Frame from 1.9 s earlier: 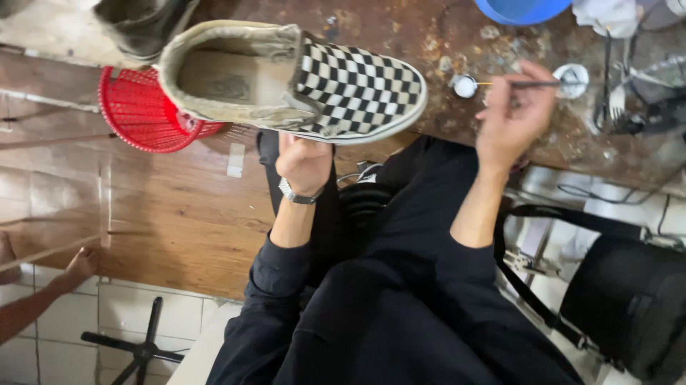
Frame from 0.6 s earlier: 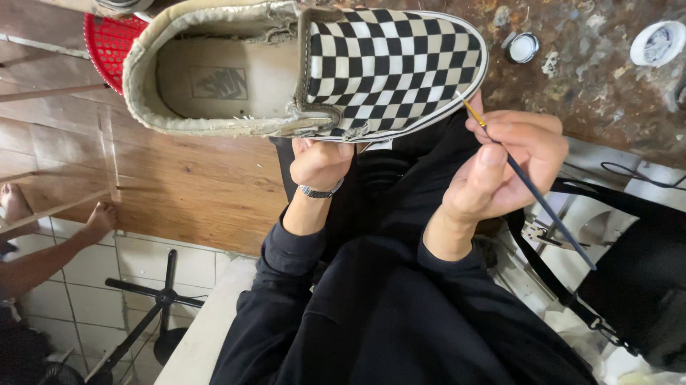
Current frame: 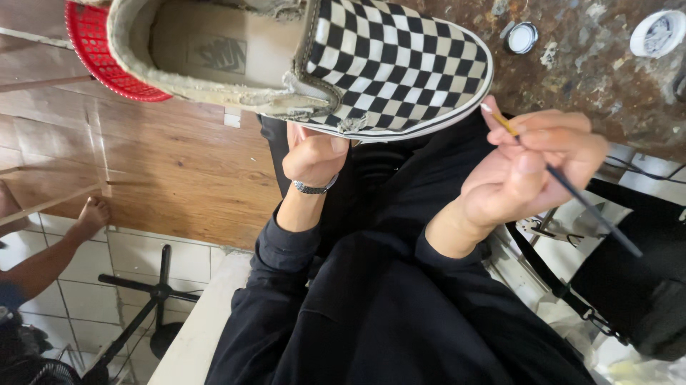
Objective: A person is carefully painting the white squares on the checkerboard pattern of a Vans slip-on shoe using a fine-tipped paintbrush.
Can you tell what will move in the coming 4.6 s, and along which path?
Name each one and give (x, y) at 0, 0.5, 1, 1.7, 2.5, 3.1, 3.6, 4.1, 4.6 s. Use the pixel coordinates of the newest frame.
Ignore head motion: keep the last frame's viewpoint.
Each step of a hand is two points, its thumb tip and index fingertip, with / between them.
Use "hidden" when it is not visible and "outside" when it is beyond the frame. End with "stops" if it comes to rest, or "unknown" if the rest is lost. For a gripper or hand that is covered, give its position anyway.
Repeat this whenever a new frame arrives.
checkerboard slip-on shoe: (309, 58) (311, 57) (317, 69) (336, 53) (359, 38) (378, 46) (388, 47) (386, 52) (391, 52)
fine-tipped paintbrush: (560, 178) (573, 161) (568, 174) (582, 165) (584, 185) (562, 191) (552, 196) (553, 197) (485, 210)
left hand: (342, 148)/(336, 103) (337, 152)/(328, 88) (345, 159)/(339, 128) (347, 144)/(336, 79) (314, 128)/(355, 104) (303, 92)/(351, 87) (308, 87)/(365, 73) (305, 90)/(365, 66) (306, 90)/(369, 72)
right hand: (529, 147)/(535, 139) (540, 145)/(545, 122) (509, 144)/(509, 135) (556, 159)/(552, 146) (551, 179)/(539, 171) (531, 196)/(527, 181) (525, 200)/(520, 186) (523, 201)/(519, 186) (429, 195)/(426, 192)

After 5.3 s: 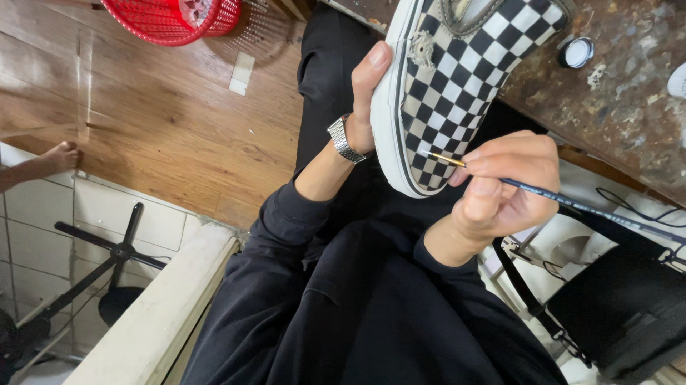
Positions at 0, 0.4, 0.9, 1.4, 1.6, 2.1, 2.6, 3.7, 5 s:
left hand: (381, 54)/(426, 60) (379, 53)/(449, 54) (382, 58)/(426, 62) (384, 57)/(422, 67) (384, 57)/(426, 65) (384, 57)/(430, 63) (380, 55)/(445, 56) stops

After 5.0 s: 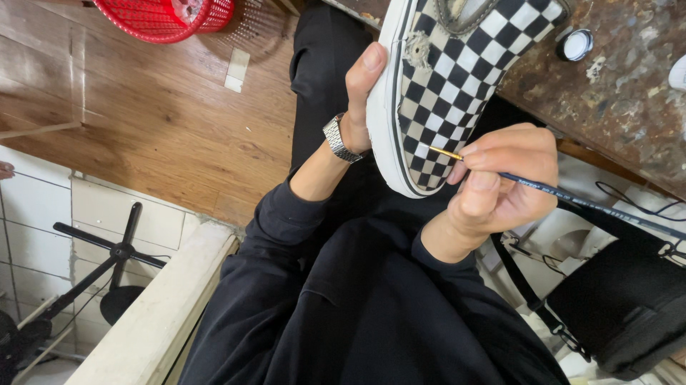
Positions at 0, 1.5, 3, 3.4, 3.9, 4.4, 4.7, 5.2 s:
left hand: (375, 52)/(442, 52) (373, 55)/(441, 49) (375, 54)/(446, 51) (376, 53)/(440, 55) (375, 60)/(425, 60) (377, 53)/(446, 50) (375, 55)/(439, 54) (376, 56)/(439, 55)
right hand: (489, 171)/(478, 167) (493, 166)/(479, 167) (496, 173)/(481, 170) (500, 161)/(486, 169) (494, 165)/(483, 172) stops

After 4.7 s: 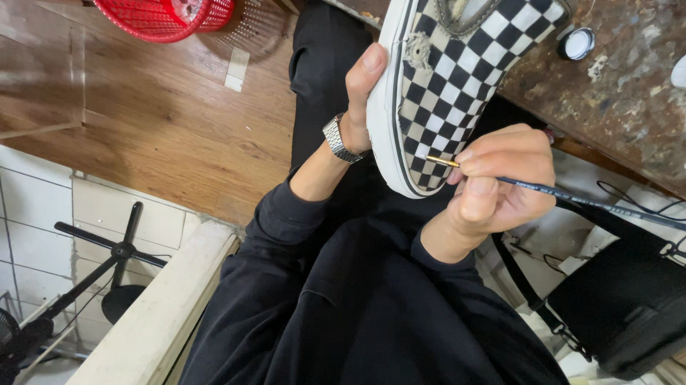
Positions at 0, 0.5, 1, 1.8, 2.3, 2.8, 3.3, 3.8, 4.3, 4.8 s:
left hand: (374, 54)/(438, 53) (375, 56)/(438, 54) (376, 57)/(430, 60) (376, 57)/(428, 52) (376, 56)/(426, 56) (374, 54)/(437, 56) (376, 56)/(426, 54) (373, 57)/(425, 55) stops

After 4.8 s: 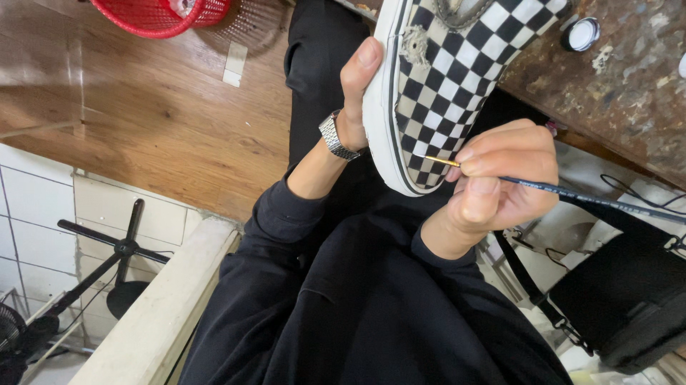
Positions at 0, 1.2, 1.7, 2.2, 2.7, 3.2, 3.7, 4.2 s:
right hand: (489, 174)/(478, 172) (499, 173)/(485, 170) (498, 172)/(486, 171) (504, 168)/(489, 169) (490, 171)/(478, 172) (488, 165)/(477, 172) (487, 163)/(474, 172) (487, 173)/(473, 171)

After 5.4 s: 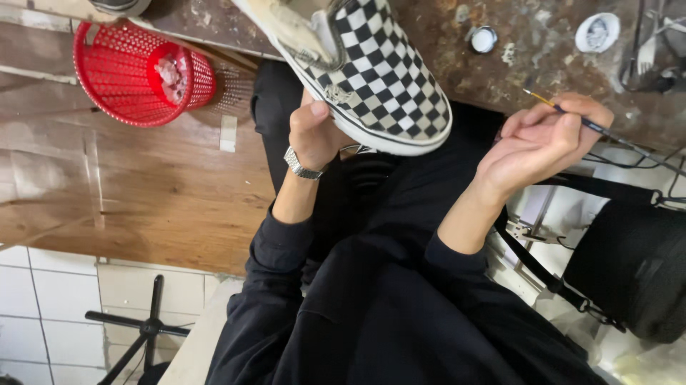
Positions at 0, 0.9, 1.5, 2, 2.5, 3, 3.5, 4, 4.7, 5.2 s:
checkerboard slip-on shoe: (339, 47) (304, 33) (324, 55) (322, 58) (323, 79) (315, 92) (316, 100) stops
fine-tipped paintbrush: (602, 130) (572, 116) (569, 70) (567, 66) (580, 80) (497, 131) (485, 134) stops
left hand: (328, 111)/(341, 56) (336, 108)/(324, 52) (372, 105)/(358, 79) (373, 111)/(362, 82) (376, 128)/(377, 97) (368, 142)/(359, 102) (368, 146)/(363, 108) (365, 154)/(346, 113) (362, 156)/(321, 126) (361, 150)/(336, 121)
right hand: (568, 122)/(561, 114) (564, 102)/(557, 88) (537, 52)/(518, 54) (536, 43)/(516, 50) (558, 61)/(546, 57) (490, 109)/(489, 95) (471, 102)/(466, 98) (464, 97)/(458, 94) stops

